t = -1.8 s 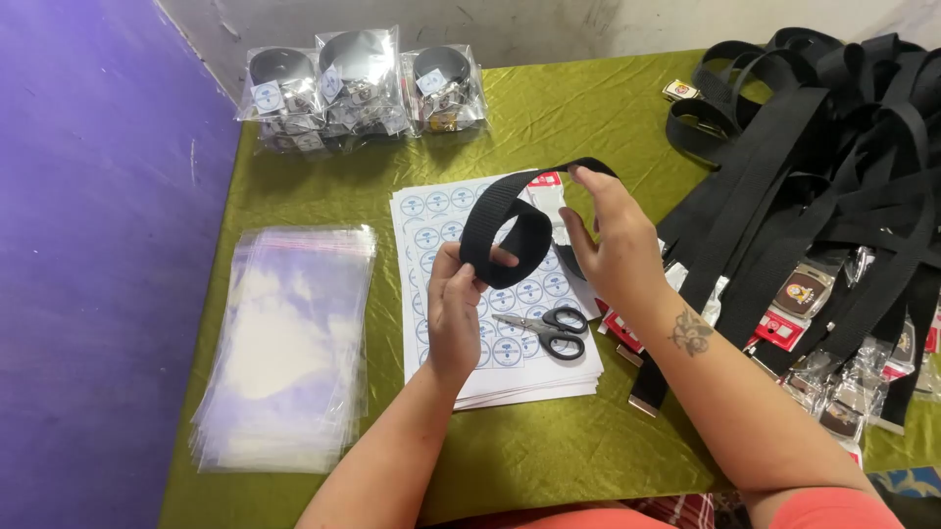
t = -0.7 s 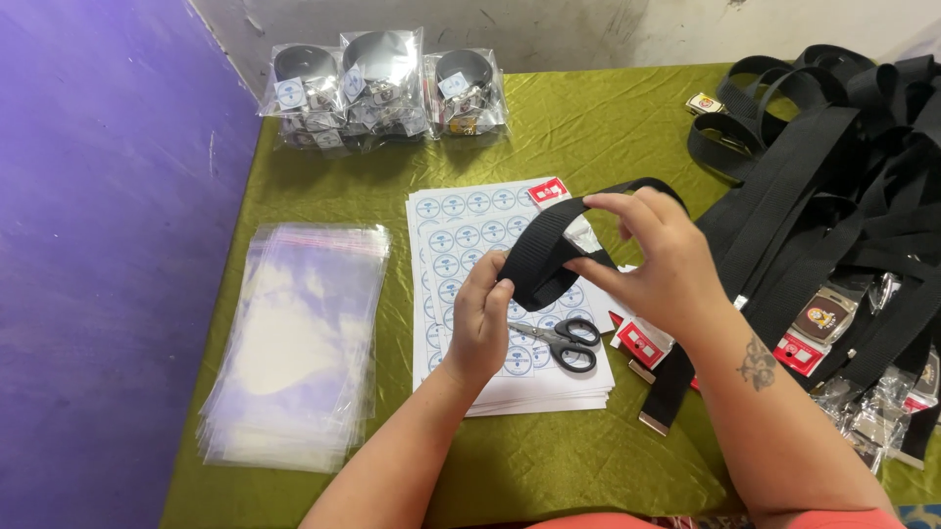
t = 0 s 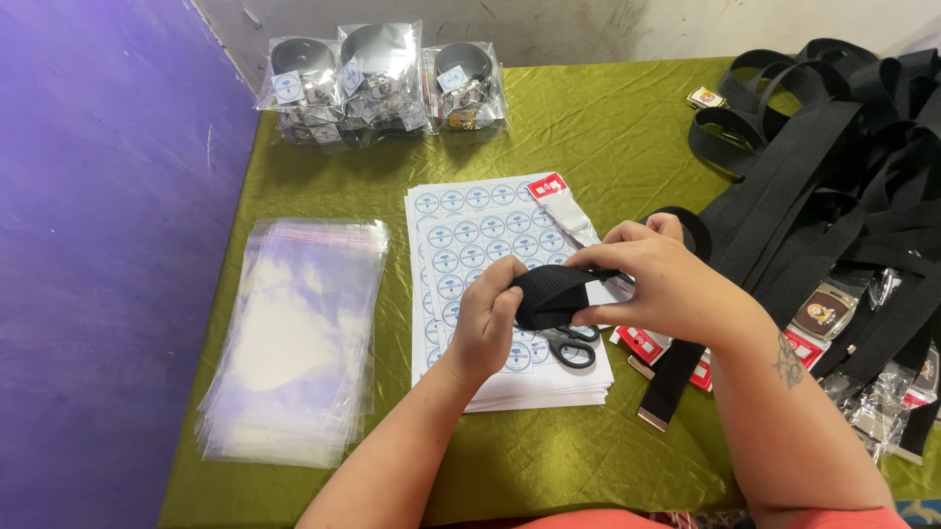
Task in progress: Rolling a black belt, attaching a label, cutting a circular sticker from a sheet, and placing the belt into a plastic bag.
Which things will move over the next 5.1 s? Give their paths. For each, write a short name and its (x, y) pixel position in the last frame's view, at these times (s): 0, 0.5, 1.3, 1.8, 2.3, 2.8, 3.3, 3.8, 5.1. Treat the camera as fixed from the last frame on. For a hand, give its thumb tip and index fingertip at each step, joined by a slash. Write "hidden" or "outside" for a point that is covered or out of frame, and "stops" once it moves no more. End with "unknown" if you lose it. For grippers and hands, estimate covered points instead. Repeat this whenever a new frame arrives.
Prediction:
black belt with buckle and red tag: (553, 292) (561, 256) (552, 289) (539, 263) (551, 263) (543, 268) (542, 274) (544, 256) (522, 258)
left hand: (514, 285)/(531, 292) (555, 284)/(548, 252) (562, 318)/(546, 291) (539, 274)/(535, 261) (561, 304)/(537, 267) (525, 296)/(528, 277) (539, 294)/(536, 266) (527, 289)/(527, 266) (494, 278)/(495, 258)
right hand: (577, 322)/(574, 268) (585, 278)/(579, 244) (572, 306)/(571, 270) (564, 261)/(561, 232) (580, 257)/(558, 220) (568, 264)/(553, 238) (568, 269)/(552, 241) (569, 262)/(558, 231) (541, 282)/(542, 227)

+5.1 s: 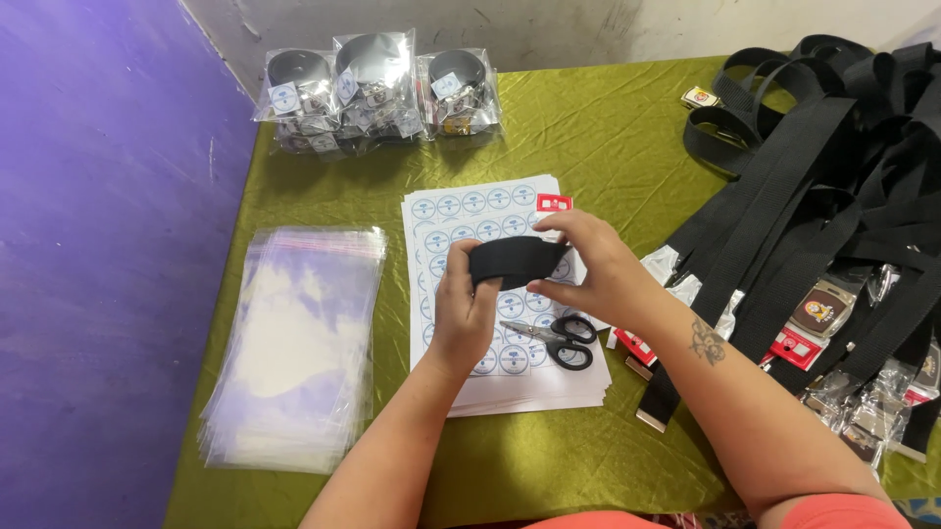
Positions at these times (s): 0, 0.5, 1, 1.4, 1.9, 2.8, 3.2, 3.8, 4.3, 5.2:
black belt with buckle and red tag: (516, 260) (471, 242) (454, 236) (449, 248) (444, 240) (547, 218) (533, 224) (535, 243) (518, 251) (510, 248)
left hand: (489, 281)/(490, 261) (448, 249)/(461, 233) (450, 247)/(470, 231) (442, 249)/(456, 234) (434, 248)/(451, 215) (489, 254)/(557, 267) (473, 252)/(479, 212) (525, 274)/(506, 244) (555, 283)/(537, 246) (506, 259)/(516, 254)
right hand: (536, 283)/(535, 228) (541, 261)/(535, 240) (529, 275)/(513, 245) (517, 303)/(501, 266) (521, 288)/(515, 244) (567, 246)/(576, 193) (548, 250)/(543, 211) (560, 239)/(534, 246) (586, 213)/(554, 207) (530, 276)/(530, 230)

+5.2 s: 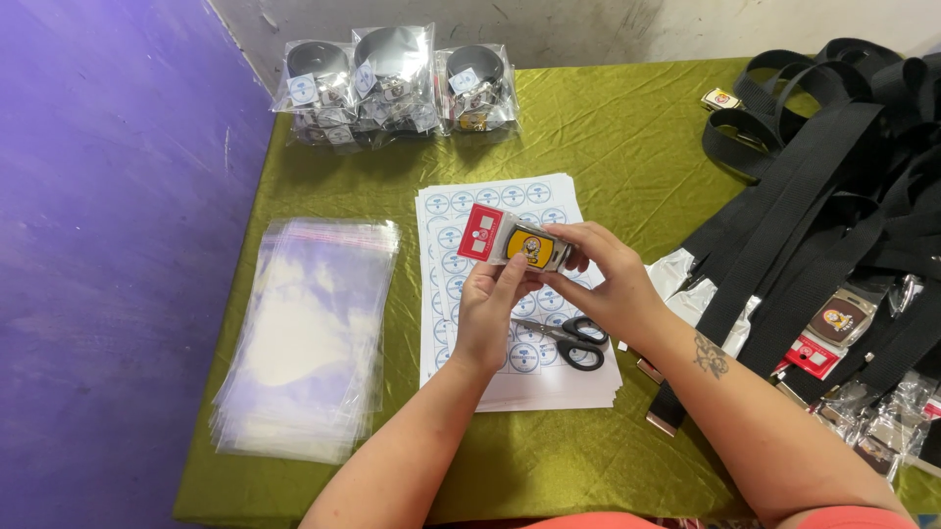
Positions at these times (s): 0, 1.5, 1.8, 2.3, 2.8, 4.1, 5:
black belt with buckle and red tag: (523, 245) (504, 302) (547, 287) (546, 277) (538, 273) (556, 271) (557, 268)
left hand: (520, 256)/(530, 251) (445, 299)/(465, 292) (499, 275)/(524, 273) (501, 270)/(506, 258) (507, 266)/(515, 260) (391, 273)/(351, 256) (372, 272)/(369, 271)
right hand: (543, 274)/(545, 227) (569, 315)/(565, 284) (581, 306)/(580, 261) (572, 292)/(575, 249) (575, 280)/(581, 243) (566, 305)/(555, 275) (566, 304)/(556, 274)

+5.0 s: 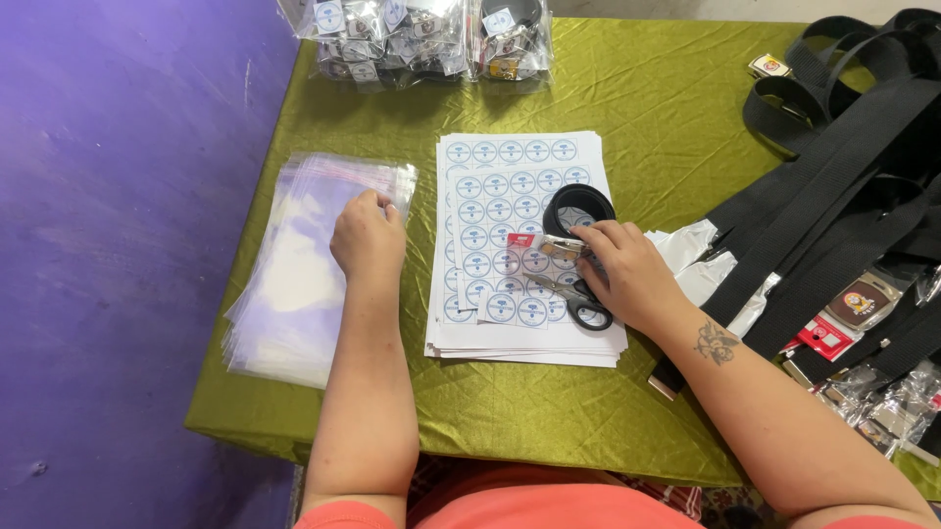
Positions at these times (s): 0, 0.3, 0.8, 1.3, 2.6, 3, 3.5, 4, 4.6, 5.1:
black belt with buckle and red tag: (575, 223) (575, 224) (576, 223) (575, 223) (561, 234) (565, 252) (583, 248) (621, 219) (570, 224) (606, 205)
clear plastic bag: (319, 264) (318, 263) (316, 262) (310, 261) (452, 249) (455, 252) (457, 250) (481, 230) stops
left hand: (389, 212)/(387, 211) (388, 209)/(384, 211) (389, 196)/(375, 219) (345, 181)/(354, 196) (535, 229)/(552, 234) (548, 239)/(563, 239) (538, 228)/(560, 238) (552, 283)/(548, 254) (543, 230)/(555, 234) (553, 261)/(534, 247)
right hand: (581, 261)/(573, 229) (580, 262)/(573, 230) (581, 262)/(574, 230) (581, 261)/(573, 228) (560, 269)/(568, 247) (554, 294)/(568, 220) (572, 290)/(584, 215) (594, 251)/(637, 182) (568, 274)/(584, 219) (609, 230)/(615, 216)

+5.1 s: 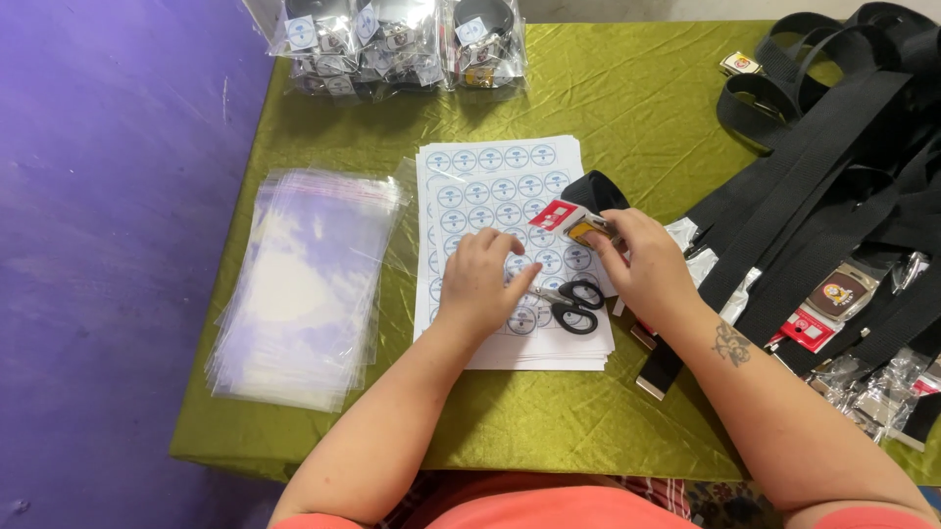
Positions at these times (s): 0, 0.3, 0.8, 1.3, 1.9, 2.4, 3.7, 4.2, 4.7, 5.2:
black belt with buckle and red tag: (587, 209) (591, 209) (591, 213) (556, 244) (569, 253) (586, 224) (554, 242) (554, 247) (554, 250) (565, 233)
clear plastic bag: (463, 232) (463, 231) (456, 233) (458, 226) (460, 227) (466, 210) (473, 196) (474, 178) (480, 195) (489, 199)
left hand: (537, 267)/(519, 253) (529, 277)/(522, 272) (497, 259)/(505, 249) (521, 250)/(512, 248) (532, 265)/(527, 263) (490, 250)/(513, 230) (494, 259)/(513, 228) (507, 256)/(528, 221) (519, 254)/(539, 223) (549, 267)/(566, 236)
right hand: (591, 234)/(596, 219) (594, 232)/(601, 221) (594, 234)/(600, 224) (558, 276)/(559, 256) (541, 284)/(551, 265) (577, 241)/(583, 231) (552, 271)/(549, 259) (547, 278)/(542, 267) (544, 275)/(545, 264) (558, 258)/(567, 258)

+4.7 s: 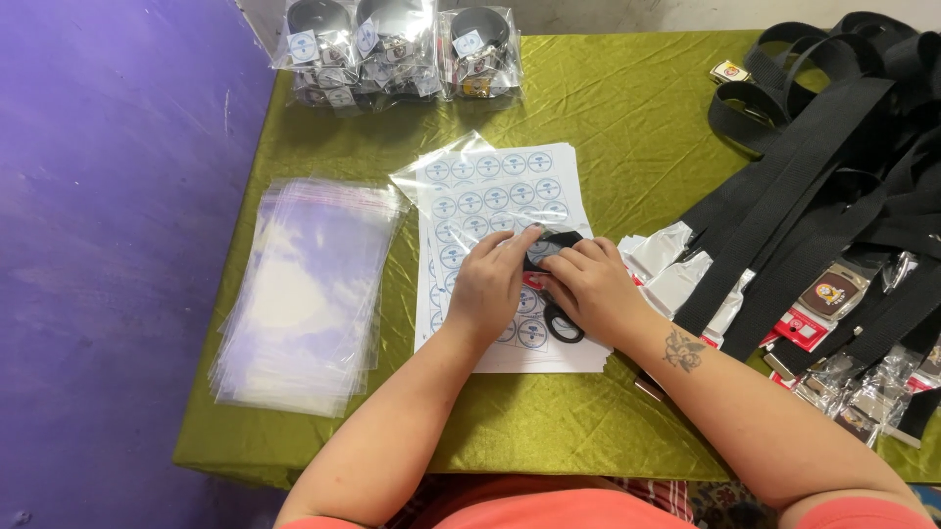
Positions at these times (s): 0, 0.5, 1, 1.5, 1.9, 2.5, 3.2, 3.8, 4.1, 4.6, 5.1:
black belt with buckle and red tag: (551, 254) (561, 237) (550, 233) (553, 232) (557, 231) (573, 219) (546, 244) (530, 248) (536, 258) (534, 276) (533, 267)
left hand: (517, 258)/(536, 228) (546, 271)/(562, 239) (566, 282)/(582, 247) (581, 290)/(587, 246) (554, 262)/(554, 224) (524, 250)/(547, 322) (532, 247)/(543, 255) (507, 234)/(535, 230) (501, 230)/(537, 226) (498, 236)/(531, 242) (489, 233)/(531, 223)
right hand: (541, 279)/(542, 268) (555, 262)/(564, 262) (560, 269)/(564, 266) (562, 263)/(564, 255) (566, 259)/(566, 237) (579, 241)/(583, 228) (558, 263)/(562, 221) (543, 289)/(551, 237) (569, 260)/(584, 206) (561, 261)/(549, 230) (514, 304)/(559, 219)

